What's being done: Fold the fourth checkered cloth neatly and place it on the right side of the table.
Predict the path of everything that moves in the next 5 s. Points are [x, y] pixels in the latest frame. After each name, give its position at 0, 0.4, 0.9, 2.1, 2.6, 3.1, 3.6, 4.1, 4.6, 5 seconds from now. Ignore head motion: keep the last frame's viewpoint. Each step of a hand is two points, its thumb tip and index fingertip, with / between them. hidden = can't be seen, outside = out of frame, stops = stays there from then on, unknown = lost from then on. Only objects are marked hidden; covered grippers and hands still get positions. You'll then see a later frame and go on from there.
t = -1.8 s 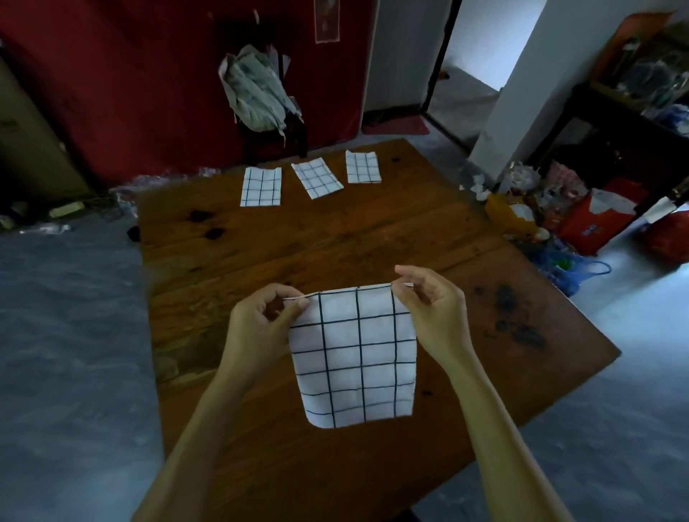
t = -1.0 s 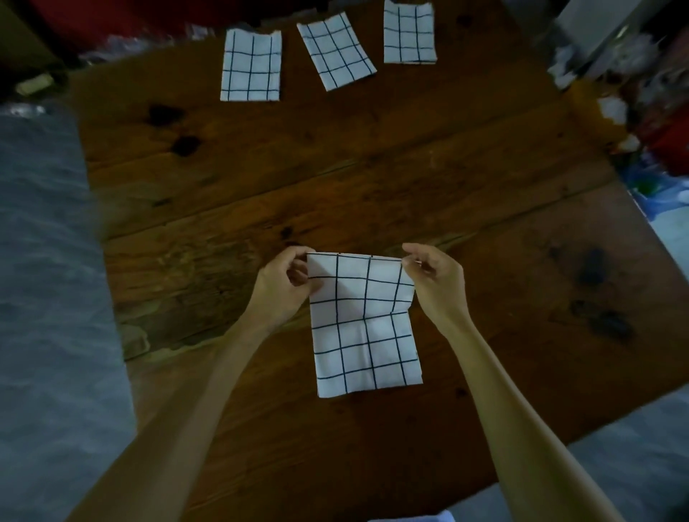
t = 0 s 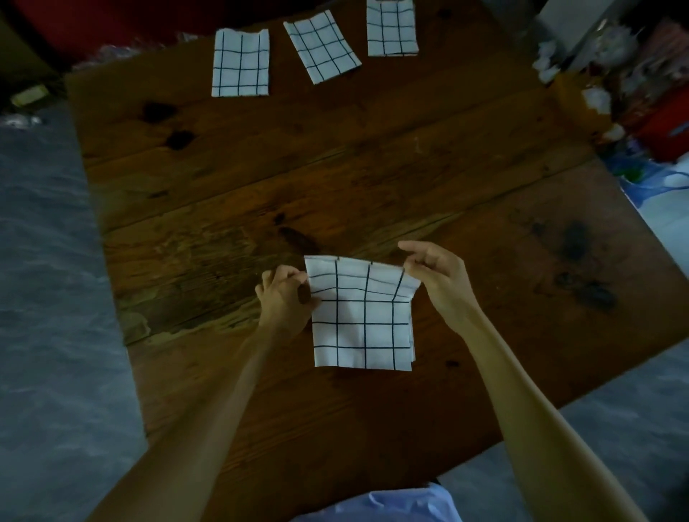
white checkered cloth: [362, 315] [361, 337] [344, 314] outside outside [606, 513] [456, 470] [536, 407] [474, 357] [407, 300]
left hand: [315, 298]/[306, 286] [306, 310]/[317, 309] [324, 282]/[333, 272] unknown
right hand: [407, 261]/[398, 244] [391, 310]/[385, 299] [343, 291]/[332, 285] unknown

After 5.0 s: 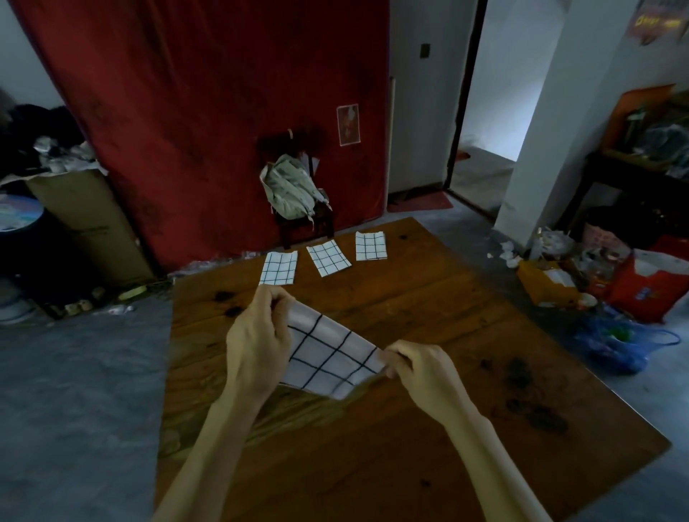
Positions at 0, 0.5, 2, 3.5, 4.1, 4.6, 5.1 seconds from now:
white checkered cloth: [326, 353] [333, 375] [280, 451] outside outside outside [29, 226]
left hand: [282, 299]/[286, 302] [327, 313]/[331, 320] [242, 427]/[243, 418] outside outside outside [12, 215]/[18, 209]
right hand: [382, 354]/[382, 364] [342, 337]/[337, 339] [315, 432]/[307, 418] outside outside outside [35, 218]/[50, 206]

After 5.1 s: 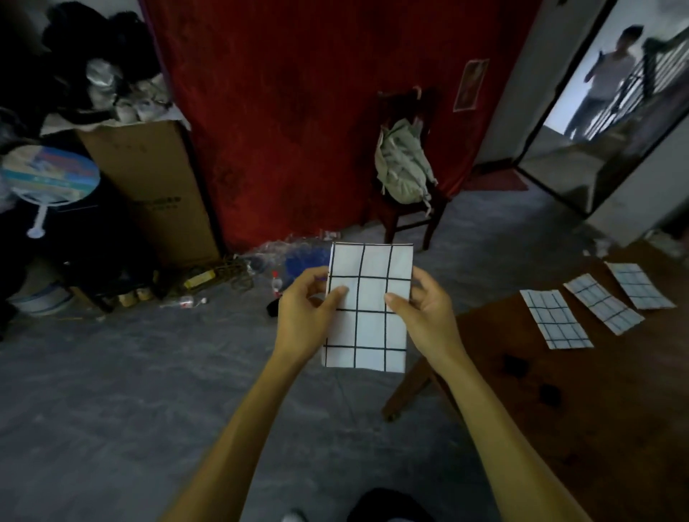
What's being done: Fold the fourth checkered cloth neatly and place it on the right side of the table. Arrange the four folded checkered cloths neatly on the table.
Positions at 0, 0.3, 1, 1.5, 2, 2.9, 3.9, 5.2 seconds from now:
white checkered cloth: [368, 307] [363, 263] [476, 204] [514, 217] [502, 295] [500, 356] [496, 362] [496, 362]
left hand: [343, 286]/[336, 271] [344, 239]/[340, 229] [471, 180]/[474, 175] [520, 198]/[529, 195] [527, 280]/[535, 283] [534, 348]/[538, 354] [554, 300]/[566, 308] [587, 278]/[602, 284]
right hand: [387, 295]/[395, 268] [377, 249]/[388, 230] [494, 197]/[511, 189] [529, 214]/[550, 211] [513, 297]/[524, 310] [506, 367]/[511, 383] [549, 341]/[571, 356] [581, 293]/[591, 303]

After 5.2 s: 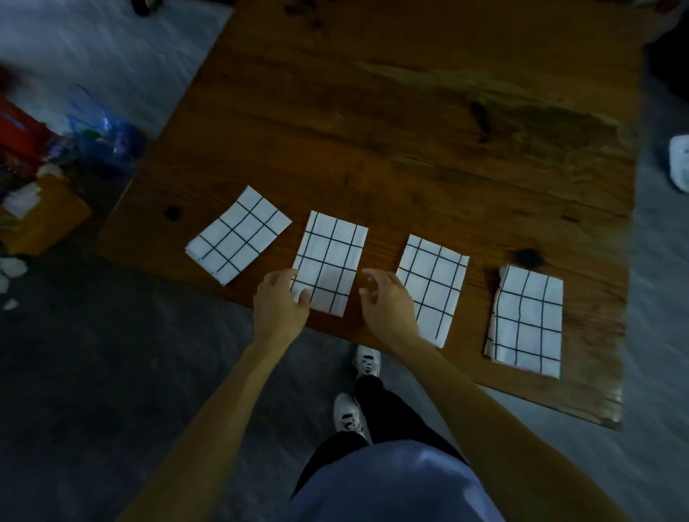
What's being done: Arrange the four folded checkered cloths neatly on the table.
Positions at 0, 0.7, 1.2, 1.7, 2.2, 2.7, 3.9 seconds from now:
white checkered cloth: [238, 235] [238, 235] [238, 232] [236, 228] [229, 225] stops
left hand: [306, 290]/[296, 269] [304, 258]/[305, 242] [228, 283]/[222, 265] [236, 286]/[234, 276] [230, 283]/[228, 276] [290, 281]/[289, 266] [485, 311]/[507, 279]
right hand: [363, 286]/[365, 268] [358, 265]/[362, 245] [270, 235]/[278, 217] [267, 226]/[272, 208] [256, 226]/[261, 207] [332, 247]/[342, 227] [525, 306]/[531, 278]

